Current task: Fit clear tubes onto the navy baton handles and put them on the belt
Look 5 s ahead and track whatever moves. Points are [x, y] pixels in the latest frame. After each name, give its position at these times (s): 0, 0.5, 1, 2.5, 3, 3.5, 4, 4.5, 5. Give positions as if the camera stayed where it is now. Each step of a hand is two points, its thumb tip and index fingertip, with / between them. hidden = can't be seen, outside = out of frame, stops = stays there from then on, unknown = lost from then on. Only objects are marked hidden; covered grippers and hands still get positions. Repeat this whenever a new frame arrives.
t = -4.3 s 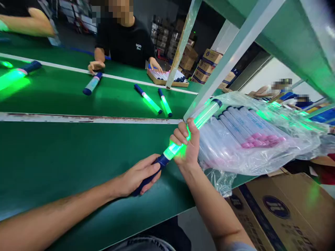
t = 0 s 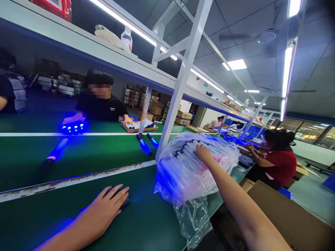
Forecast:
navy baton handle: [23, 242] [129, 208] [133, 211] [139, 202] [145, 182] [61, 177] [73, 168] stops
navy baton handle: outside [104, 204] [104, 204] [104, 204] [104, 204] [104, 204] [123, 200] [125, 184] [110, 199]
clear tube with pink collar: hidden [161, 164] [159, 169] [161, 165] [156, 155] [76, 154] [142, 151] stops
clear tube with pink collar: hidden hidden hidden hidden hidden hidden [178, 151] [148, 177] [154, 174]
left hand: [119, 208]/[130, 197] [132, 208]/[136, 198] [138, 212]/[137, 221] [152, 201]/[157, 201] [152, 184]/[154, 189] [91, 151]/[87, 151] [132, 203]/[134, 194] [126, 194]/[130, 173] [119, 178]/[125, 182]
right hand: [194, 149]/[197, 147] [160, 160]/[160, 156] [158, 165]/[159, 162] [146, 166]/[149, 161] [151, 154]/[153, 149] [192, 158]/[196, 157] [171, 159]/[170, 153] [137, 181]/[140, 178] [150, 172]/[149, 170]

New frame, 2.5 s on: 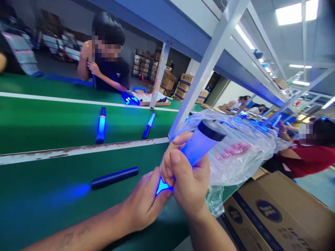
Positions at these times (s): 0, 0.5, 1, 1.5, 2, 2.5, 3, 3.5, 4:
navy baton handle: [156, 194] [162, 167] [65, 147] [76, 138] stops
navy baton handle: [115, 178] [115, 178] [115, 178] [135, 180] [136, 164] [118, 179] [154, 188] [154, 189] [152, 193]
clear tube with pink collar: [192, 153] [179, 137] [79, 122] [158, 128] stops
clear tube with pink collar: hidden hidden hidden [215, 135] [160, 157] [167, 156] [181, 154] [183, 156] [180, 158]
left hand: [171, 190]/[174, 189] [169, 169]/[170, 173] [97, 121]/[93, 120] [144, 181]/[146, 171] [138, 172]/[141, 150] [130, 155]/[136, 159] [156, 189]/[155, 176] [157, 193]/[159, 183] [162, 196]/[162, 190]
right hand: [171, 154]/[175, 147] [173, 133]/[174, 126] [210, 140]/[214, 140] [199, 143]/[196, 134] [150, 159]/[152, 155] [165, 152]/[163, 149] [184, 146]/[179, 145] [189, 149]/[183, 147] [187, 149]/[183, 152]

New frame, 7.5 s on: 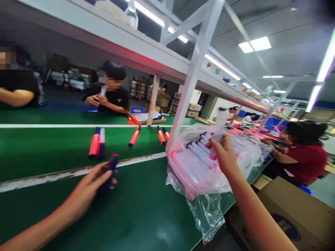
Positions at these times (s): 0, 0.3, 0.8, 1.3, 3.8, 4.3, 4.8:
navy baton handle: hidden [143, 198] [149, 197] [151, 199] [123, 180] [78, 161] [108, 150]
clear tube with pink collar: [218, 134] [174, 148] [177, 161] [178, 160] [144, 146] [67, 144] [99, 135]
navy baton handle: hidden hidden hidden hidden [14, 174] [70, 172] [108, 170]
right hand: [207, 142]/[207, 137] [171, 148]/[170, 148] [175, 156]/[174, 155] [173, 155]/[174, 157] unknown

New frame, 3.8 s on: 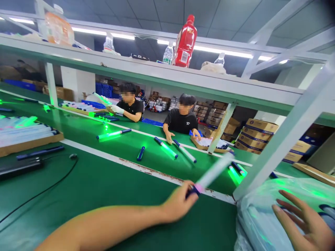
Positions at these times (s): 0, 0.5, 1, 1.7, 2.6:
navy baton handle: [188, 195] [159, 158] [179, 159] stops
clear tube with pink collar: [215, 172] [158, 145] [177, 145] stops
navy baton handle: [141, 153] [159, 165] [178, 177] [205, 226] [210, 232]
clear tube with pink collar: hidden hidden hidden [247, 197] [262, 215]
left hand: [195, 196]/[195, 187] [160, 153]/[157, 151] [178, 170]/[179, 167] [207, 231]/[205, 222] [211, 235]/[211, 234]

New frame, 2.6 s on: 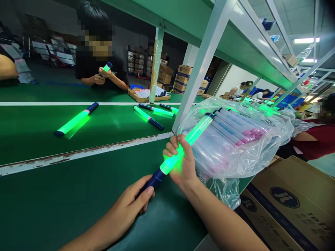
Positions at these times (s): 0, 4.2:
navy baton handle: [150, 185] [132, 126]
clear tube with pink collar: [187, 143] [131, 109]
left hand: [152, 185]/[155, 179] [122, 182]/[141, 184]
right hand: [180, 137]/[181, 145] [235, 119]/[232, 114]

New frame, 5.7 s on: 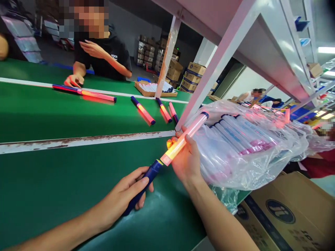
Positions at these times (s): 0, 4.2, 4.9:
navy baton handle: [142, 187] [136, 128] [136, 128]
clear tube with pink collar: [185, 138] [141, 111] [141, 111]
navy baton handle: hidden [126, 193] [135, 197]
left hand: [150, 176]/[154, 175] [135, 170]/[140, 163] [148, 182]/[149, 193]

